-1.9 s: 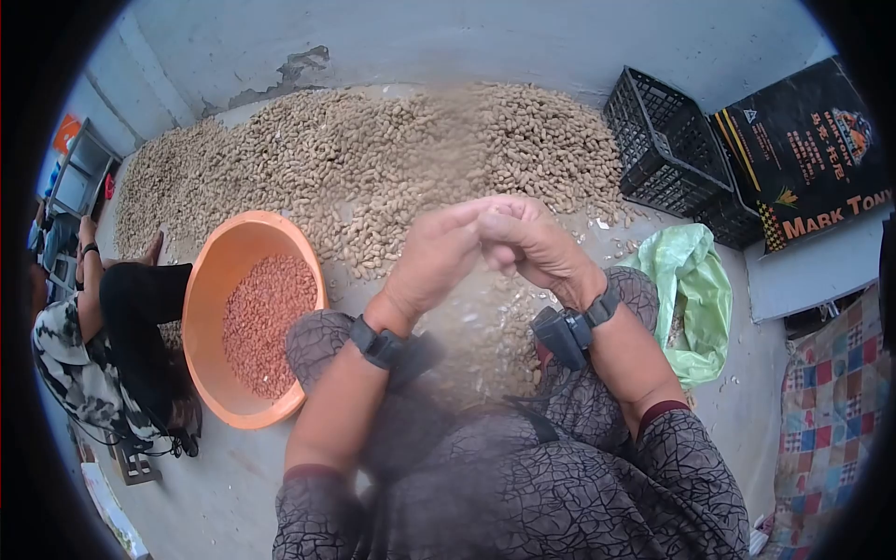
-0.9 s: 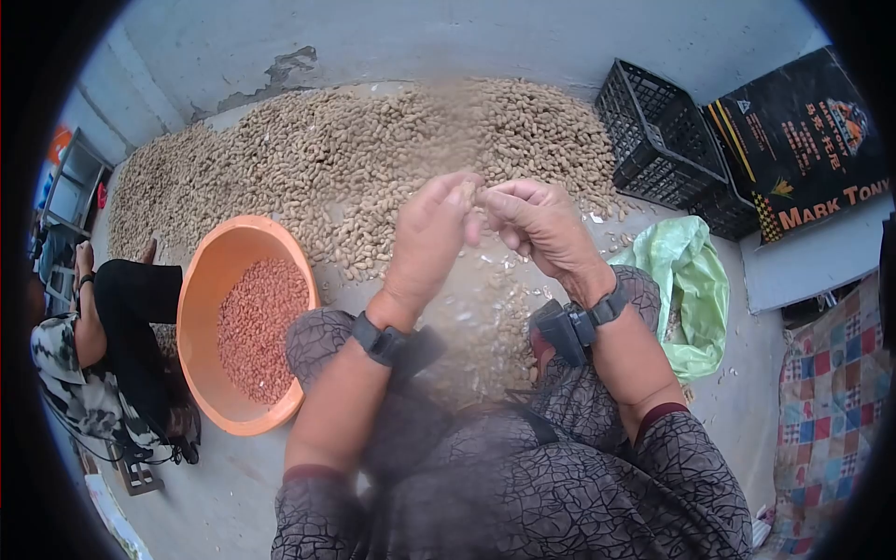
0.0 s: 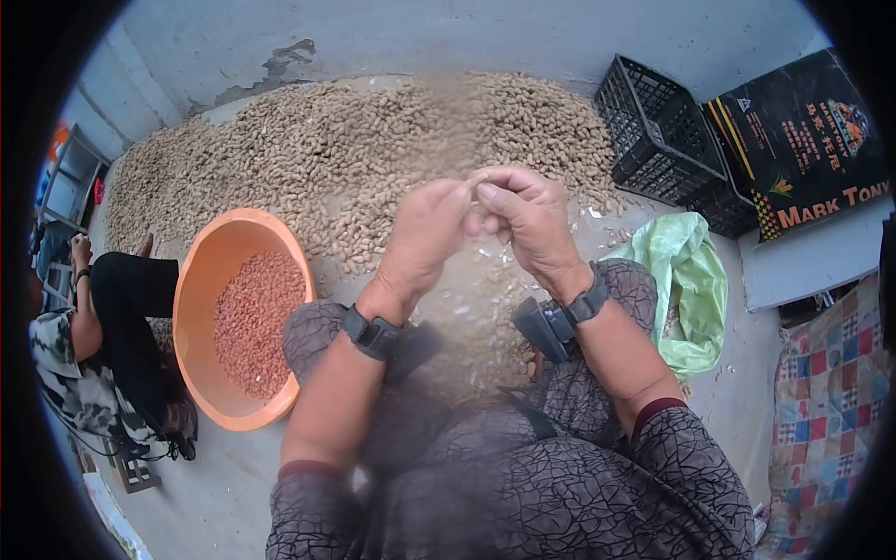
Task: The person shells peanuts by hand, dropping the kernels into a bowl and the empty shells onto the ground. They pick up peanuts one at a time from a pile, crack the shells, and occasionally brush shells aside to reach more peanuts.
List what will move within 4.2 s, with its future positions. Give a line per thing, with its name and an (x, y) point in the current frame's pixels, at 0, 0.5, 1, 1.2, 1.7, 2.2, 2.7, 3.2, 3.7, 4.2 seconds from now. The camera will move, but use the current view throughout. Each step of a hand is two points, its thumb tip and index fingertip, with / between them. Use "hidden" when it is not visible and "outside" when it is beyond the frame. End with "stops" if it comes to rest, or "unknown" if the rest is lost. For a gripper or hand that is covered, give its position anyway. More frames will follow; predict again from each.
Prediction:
peanut in shell: (472, 192) (463, 186) (457, 188) (454, 182) (453, 190) (466, 188) (465, 186) (473, 179) (480, 185) (482, 195)
left hand: (467, 188)/(478, 192) (464, 190)/(462, 187) (445, 175)/(456, 193) (445, 173)/(452, 191) (444, 181)/(451, 196) (446, 179)/(458, 191) (452, 179)/(462, 192) (461, 180)/(469, 189) (474, 185)/(478, 190) (477, 196)/(483, 204)
right hand: (486, 187)/(476, 188) (477, 172)/(472, 182) (467, 178)/(465, 189) (466, 177)/(463, 184) (467, 195)/(462, 189) (479, 181)/(472, 183) (476, 175)/(469, 182) (479, 184)/(477, 187) (486, 192)/(484, 196) (493, 195)/(491, 200)

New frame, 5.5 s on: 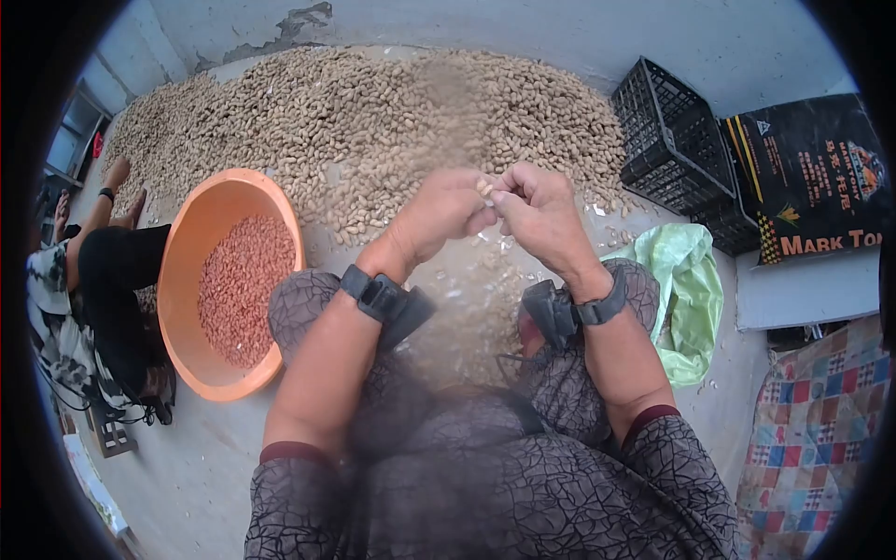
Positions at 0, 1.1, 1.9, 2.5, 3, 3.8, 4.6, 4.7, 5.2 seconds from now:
peanut in shell: hidden hidden hidden hidden hidden hidden hidden (543, 222) (525, 231)
left hand: (482, 202)/(505, 195) (507, 195)/(499, 207) (498, 179)/(482, 197) (492, 179)/(486, 194) (482, 161)/(496, 185) (484, 165)/(488, 192) (480, 171)/(493, 188) (487, 169)/(499, 186) (528, 218)/(530, 226)
right hand: (501, 194)/(502, 201) (510, 184)/(516, 194) (505, 179)/(498, 182) (498, 188)/(495, 188) (500, 177)/(497, 177) (503, 191)/(498, 193) (530, 163)/(516, 186) (541, 154)/(519, 185) (525, 161)/(498, 201)

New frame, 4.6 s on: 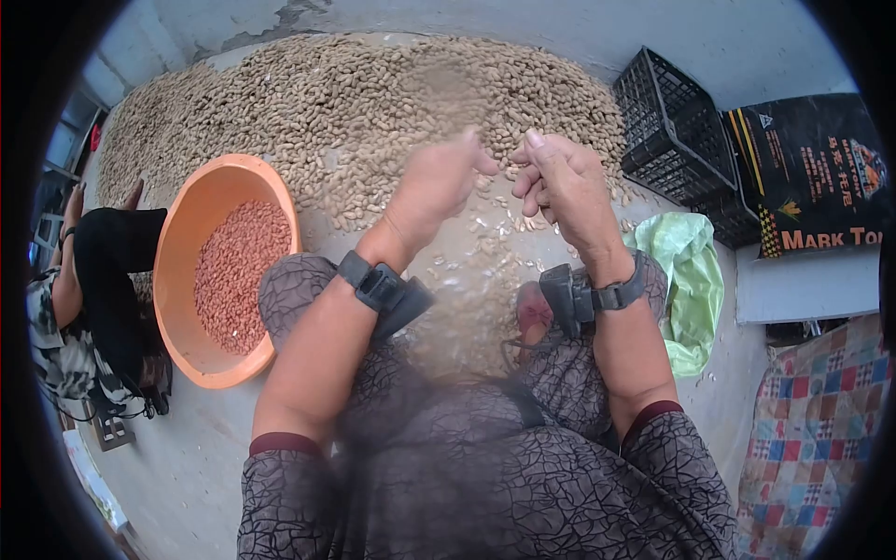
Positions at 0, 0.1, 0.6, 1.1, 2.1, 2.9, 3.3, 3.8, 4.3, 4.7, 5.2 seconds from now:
peanut in shell: hidden (544, 200) (525, 209) (551, 180) (515, 170) (501, 162) (491, 157) (488, 161) (498, 151) (505, 152) hidden
left hand: (479, 148)/(492, 165) (486, 145)/(498, 164) (528, 195)/(530, 204) (491, 163)/(502, 185) (518, 178)/(513, 186) (495, 164)/(499, 181) (484, 158)/(496, 177) (479, 160)/(490, 183) (480, 139)/(496, 163) (493, 146)/(509, 159) (519, 174)/(543, 164)
right hand: (530, 138)/(516, 163) (542, 131)/(519, 163) (525, 138)/(498, 180) (544, 152)/(532, 142) (523, 139)/(517, 123) (508, 151)/(510, 175) (499, 152)/(500, 172) (494, 156)/(494, 171) (516, 147)/(507, 156) (501, 156)/(510, 153) (516, 162)/(499, 165)

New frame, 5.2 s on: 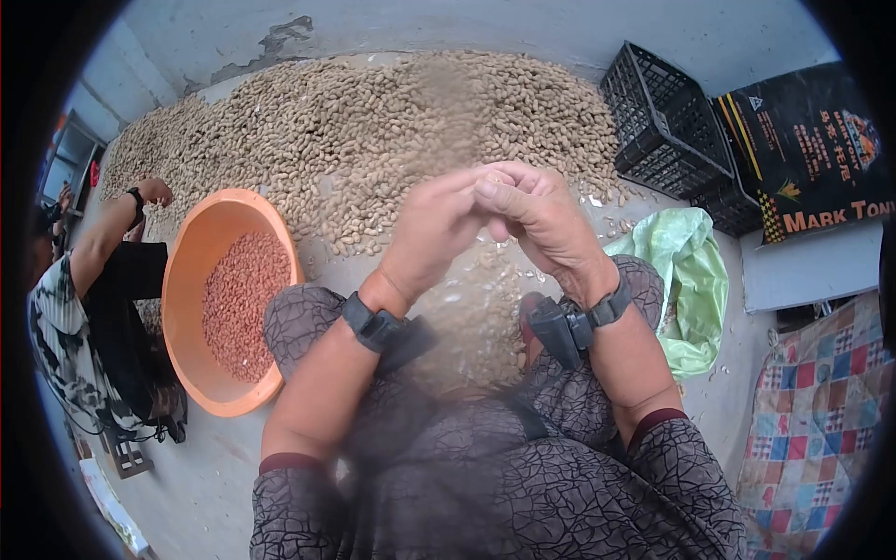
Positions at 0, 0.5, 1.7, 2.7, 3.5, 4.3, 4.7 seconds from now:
peanut in shell: hidden (475, 186) hidden (468, 160) (466, 160) (478, 177) (478, 170)
left hand: (488, 197)/(514, 183) (483, 184)/(523, 171) (484, 159)/(504, 173) (464, 161)/(484, 150) (458, 152)/(478, 149) (472, 166)/(487, 173) (486, 177)/(491, 188)
right hand: (483, 185)/(470, 189) (496, 166)/(479, 186) (484, 144)/(468, 170) (479, 153)/(468, 163) (482, 152)/(473, 151) (492, 171)/(482, 162) (492, 179)/(481, 172)

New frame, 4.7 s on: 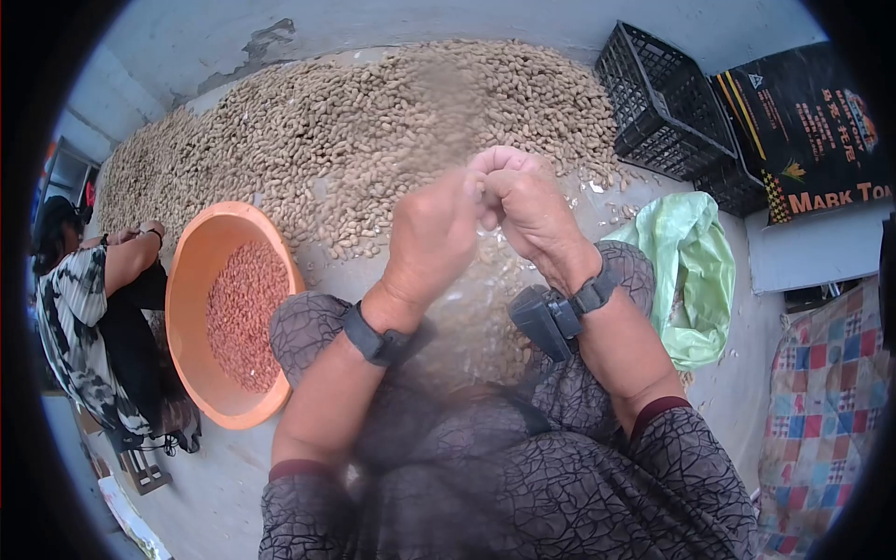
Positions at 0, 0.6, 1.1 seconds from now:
left hand: (473, 183)/(480, 194) (447, 159)/(464, 165) (447, 165)/(464, 187)
right hand: (481, 183)/(469, 176) (475, 155)/(467, 170) (466, 169)/(470, 182)

